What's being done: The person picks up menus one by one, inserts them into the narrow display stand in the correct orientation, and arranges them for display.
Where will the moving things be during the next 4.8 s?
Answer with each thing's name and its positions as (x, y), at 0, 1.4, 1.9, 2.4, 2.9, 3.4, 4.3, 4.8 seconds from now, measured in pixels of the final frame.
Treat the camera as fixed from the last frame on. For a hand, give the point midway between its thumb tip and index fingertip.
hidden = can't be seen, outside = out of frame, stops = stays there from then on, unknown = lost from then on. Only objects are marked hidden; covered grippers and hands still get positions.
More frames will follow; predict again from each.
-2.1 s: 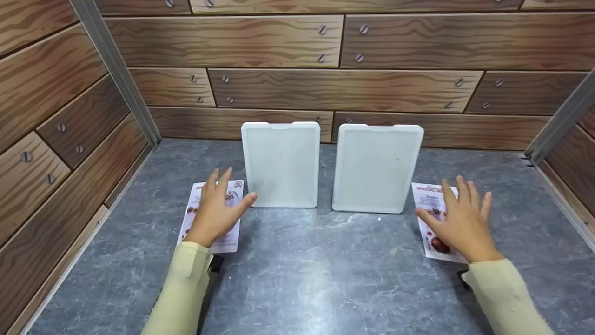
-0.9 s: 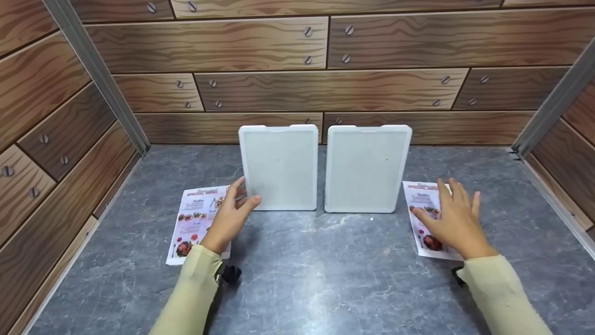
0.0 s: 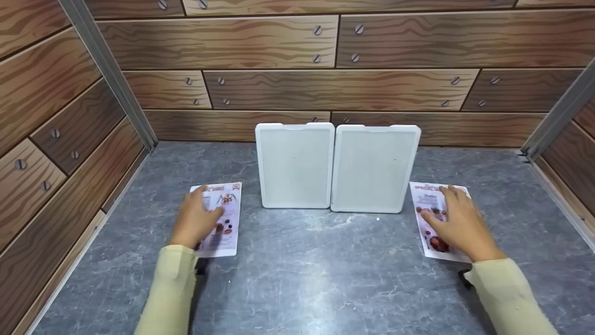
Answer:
printed special menu sheet: (212, 220) (212, 220) (212, 220) (212, 220) (221, 227) (222, 228) (221, 228) (216, 224)
left hand: (225, 201) (211, 227) (208, 221) (209, 223) (215, 225) (216, 227) (206, 224) (201, 223)
right hand: (434, 204) (431, 206) (420, 211) (383, 213) (298, 230) (250, 246) (248, 248) (250, 237)

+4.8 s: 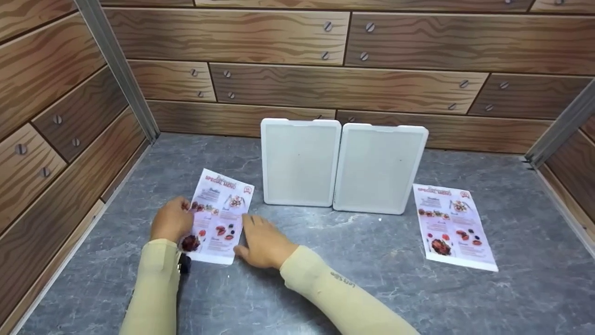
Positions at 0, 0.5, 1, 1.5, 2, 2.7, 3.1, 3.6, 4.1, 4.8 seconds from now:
printed special menu sheet: (218, 218) (218, 216) (222, 210) (236, 205) (251, 204) (280, 203) (298, 199) (305, 199) (312, 192) (317, 206)
left hand: (201, 217) (203, 212) (213, 203) (228, 205) (239, 197) (263, 197) (277, 202) (286, 209) (299, 196) (305, 197)
right hand: (250, 233) (254, 227) (258, 224) (272, 215) (289, 212) (320, 206) (339, 199) (345, 199) (351, 194) (352, 195)

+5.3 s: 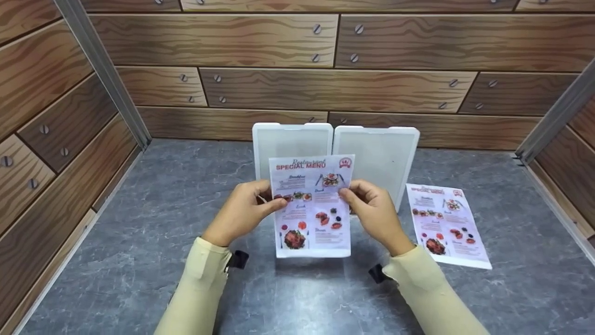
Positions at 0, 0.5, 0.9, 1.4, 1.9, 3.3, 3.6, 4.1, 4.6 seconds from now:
printed special menu sheet: (312, 207) (316, 200) (317, 198) (325, 193) (323, 186) (358, 168) (358, 167) (358, 167) (354, 171)
left hand: (296, 204) (299, 205) (294, 207) (301, 215) (300, 213) (271, 179) (271, 180) (270, 184) (272, 185)
right hand: (347, 197) (351, 193) (354, 192) (360, 186) (361, 186) (392, 169) stops

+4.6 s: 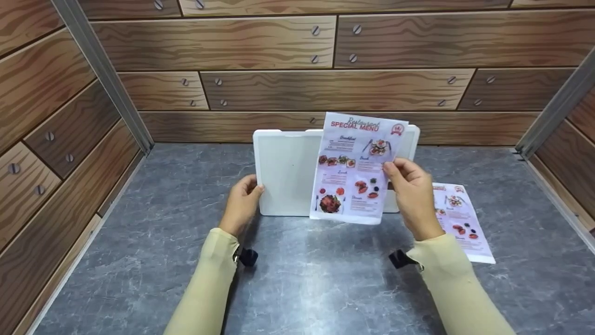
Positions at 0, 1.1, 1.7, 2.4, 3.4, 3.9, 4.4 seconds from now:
printed special menu sheet: (356, 169) (354, 168) (357, 166) (356, 161) (346, 137) (341, 115) (328, 103)
left hand: (274, 186) (330, 197) (325, 200) (329, 201) (313, 183) (299, 166) (291, 143)
right hand: (389, 168) (386, 167) (391, 165) (392, 161) (375, 150) (369, 129) (362, 97)

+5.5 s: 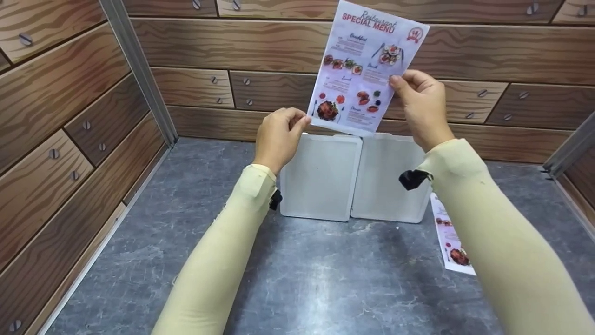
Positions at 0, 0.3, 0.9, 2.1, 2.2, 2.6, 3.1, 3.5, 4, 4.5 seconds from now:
printed special menu sheet: (363, 73) (363, 72) (362, 73) (345, 81) (346, 81) (344, 81) (344, 79) (338, 88) (338, 92) (332, 93)
left hand: (317, 126) (317, 125) (317, 126) (307, 120) (306, 119) (306, 120) (304, 127) (300, 132) (304, 116) (303, 120)
right hand: (395, 85) (394, 85) (393, 85) (378, 89) (377, 89) (376, 91) (376, 90) (371, 99) stops

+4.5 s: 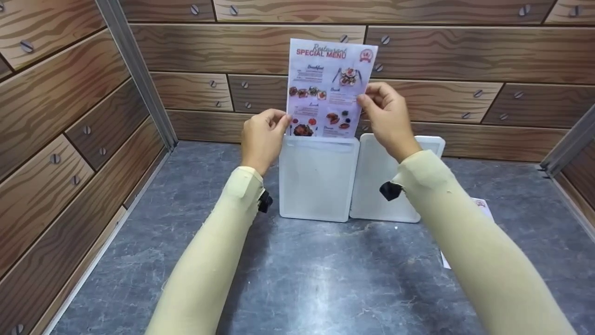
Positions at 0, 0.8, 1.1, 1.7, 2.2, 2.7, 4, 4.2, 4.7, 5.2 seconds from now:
printed special menu sheet: (327, 98) (322, 111) (319, 114) (317, 129) (318, 128) (318, 141) (319, 157) (318, 160) (319, 160) (319, 167)
left hand: (299, 123) (293, 117) (293, 121) (293, 136) (293, 125) (294, 134) (297, 135) (297, 139) (297, 126) (298, 133)
right hand: (363, 102) (360, 109) (362, 110) (359, 123) (362, 119) (363, 131) (362, 133) (361, 137) (360, 129) (360, 135)

